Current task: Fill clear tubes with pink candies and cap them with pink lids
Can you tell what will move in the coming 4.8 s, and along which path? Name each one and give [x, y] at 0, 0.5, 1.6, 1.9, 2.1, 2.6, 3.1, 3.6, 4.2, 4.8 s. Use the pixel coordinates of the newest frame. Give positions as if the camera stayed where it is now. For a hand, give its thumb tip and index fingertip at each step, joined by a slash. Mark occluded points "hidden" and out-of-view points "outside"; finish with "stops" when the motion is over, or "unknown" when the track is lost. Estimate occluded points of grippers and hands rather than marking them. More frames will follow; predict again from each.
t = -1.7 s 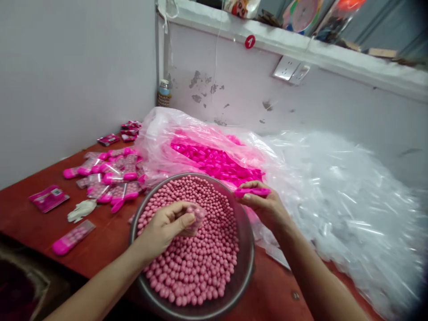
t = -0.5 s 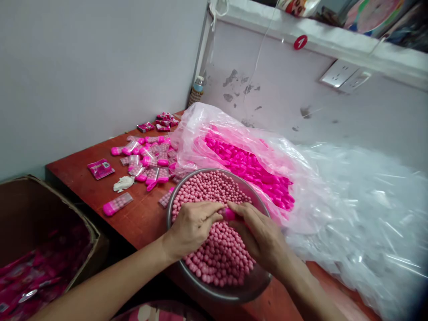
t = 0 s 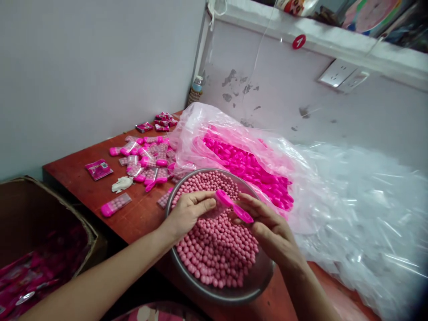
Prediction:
clear tube of pink candies: [214, 206] [217, 215] hidden hidden hidden hidden hidden hidden hidden hidden
left hand: [219, 203]/[227, 196] [221, 212]/[231, 206] unknown
right hand: [246, 223]/[239, 197] [235, 210]/[222, 208] [359, 278]/[347, 271] outside outside outside outside outside outside outside

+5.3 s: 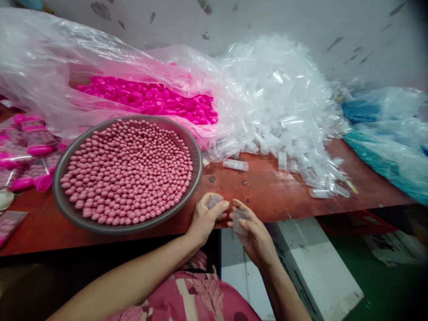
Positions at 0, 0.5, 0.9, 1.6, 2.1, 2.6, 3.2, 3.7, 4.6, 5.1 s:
bunch of clear tubes: [231, 215] [225, 209] [220, 209] [229, 218] [229, 220] [229, 210] [221, 203] [226, 208] [225, 216] [162, 150]
left hand: [230, 204]/[223, 201] [240, 219]/[232, 209] [231, 208]/[225, 196] [238, 226]/[236, 207] [236, 232]/[238, 208] [238, 215]/[232, 179] [225, 191]/[226, 178] [239, 227]/[234, 189] [263, 273]/[223, 162] [92, 177]/[65, 139]
right hand: [239, 216]/[235, 202] [238, 203]/[230, 197] [233, 211]/[228, 204] [243, 236]/[242, 231] [232, 233]/[232, 199] [216, 232]/[225, 185] [211, 217]/[221, 181] [219, 231]/[232, 179] [212, 233]/[215, 179] [163, 154]/[154, 146]

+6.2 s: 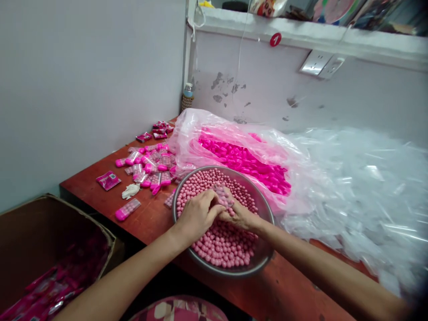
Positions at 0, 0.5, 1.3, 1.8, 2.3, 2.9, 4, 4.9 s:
clear tube of pink candies: hidden hidden [213, 199] [212, 194] [211, 202] [205, 200] [201, 188] hidden
pink flip lid: hidden hidden hidden [225, 169] [218, 200] [219, 195] [208, 180] hidden
left hand: [222, 206]/[220, 207] [222, 199]/[223, 192] [213, 197]/[216, 194] [212, 195]/[216, 190] [210, 204]/[217, 198] [207, 196]/[214, 187] [200, 181]/[203, 174] [206, 192]/[210, 183]
right hand: [214, 215]/[208, 197] [236, 210]/[229, 189] [235, 150]/[230, 150] [228, 166]/[221, 162] [223, 205]/[212, 191] [235, 198]/[224, 185] [224, 180]/[216, 180] [216, 219]/[216, 222]

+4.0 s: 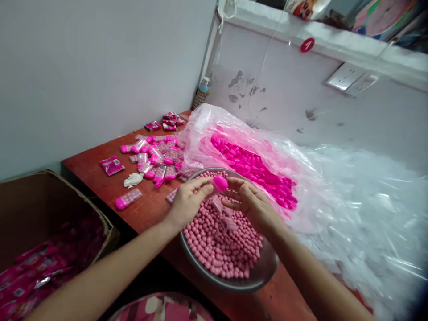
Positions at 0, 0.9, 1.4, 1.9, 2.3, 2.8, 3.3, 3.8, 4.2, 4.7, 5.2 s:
clear tube of pink candies: [217, 206] [224, 206] [234, 209] [236, 205] [231, 197] [226, 191] [226, 197] [224, 203] [223, 204] [222, 207] [222, 208]
pink flip lid: hidden hidden hidden hidden hidden hidden [242, 186] [231, 196] [230, 206] stops
left hand: [212, 183]/[215, 175] [217, 195]/[221, 186] [230, 213]/[238, 210] [226, 206]/[234, 201] [226, 201]/[230, 196] [224, 197]/[228, 194] [224, 197]/[229, 191] [224, 199]/[230, 195] [224, 198]/[231, 196] [224, 206]/[232, 202] [224, 207]/[232, 204]
right hand: [239, 186]/[228, 184] [220, 224]/[218, 226] [237, 216]/[236, 206] [240, 214]/[239, 212] [245, 159]/[243, 160] unknown

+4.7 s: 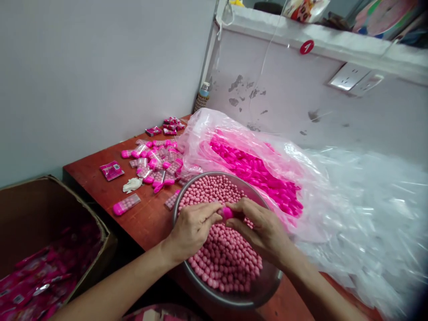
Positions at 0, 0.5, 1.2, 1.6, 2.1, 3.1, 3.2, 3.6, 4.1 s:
pink flip lid: [227, 212] [226, 214] [230, 218] [224, 203] hidden hidden hidden hidden hidden
clear tube of pink candies: hidden hidden hidden hidden [230, 210] [224, 211] [222, 211] [219, 208] [218, 204]
left hand: [220, 214]/[229, 209] [221, 215]/[230, 211] [223, 216]/[234, 209] [216, 202]/[223, 194] [195, 157]/[195, 149] [224, 215]/[227, 202] [222, 214]/[225, 201] [221, 214]/[225, 205] [220, 205]/[224, 198]
right hand: [230, 220]/[227, 217] [228, 222]/[223, 216] [234, 215]/[219, 214] [231, 196]/[214, 202] [230, 210]/[227, 200] [263, 191]/[258, 191] [266, 180]/[262, 181] [253, 162]/[255, 160] [261, 169]/[262, 163]

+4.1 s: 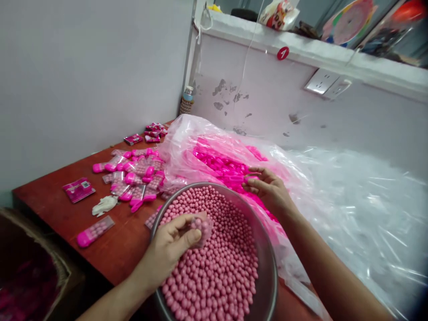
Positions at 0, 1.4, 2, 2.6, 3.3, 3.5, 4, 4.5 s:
clear tube of pink candies: [200, 229] [208, 244] [202, 260] [201, 255] [195, 256] [196, 249] hidden hidden
pink flip lid: [245, 178] [226, 236] [213, 259] [226, 256] [208, 250] [207, 241] hidden hidden
left hand: [203, 230]/[207, 220] [206, 248]/[214, 235] [204, 260]/[214, 253] [204, 254]/[215, 243] [199, 251]/[210, 253] [200, 248]/[210, 240] [174, 157]/[169, 138] [200, 220]/[202, 201]
right hand: [248, 179]/[248, 172] [224, 241]/[221, 222] [215, 268]/[210, 262] [249, 247]/[227, 235] [206, 242]/[204, 242] [211, 228]/[202, 233] [215, 223]/[215, 218] [204, 228]/[209, 225]

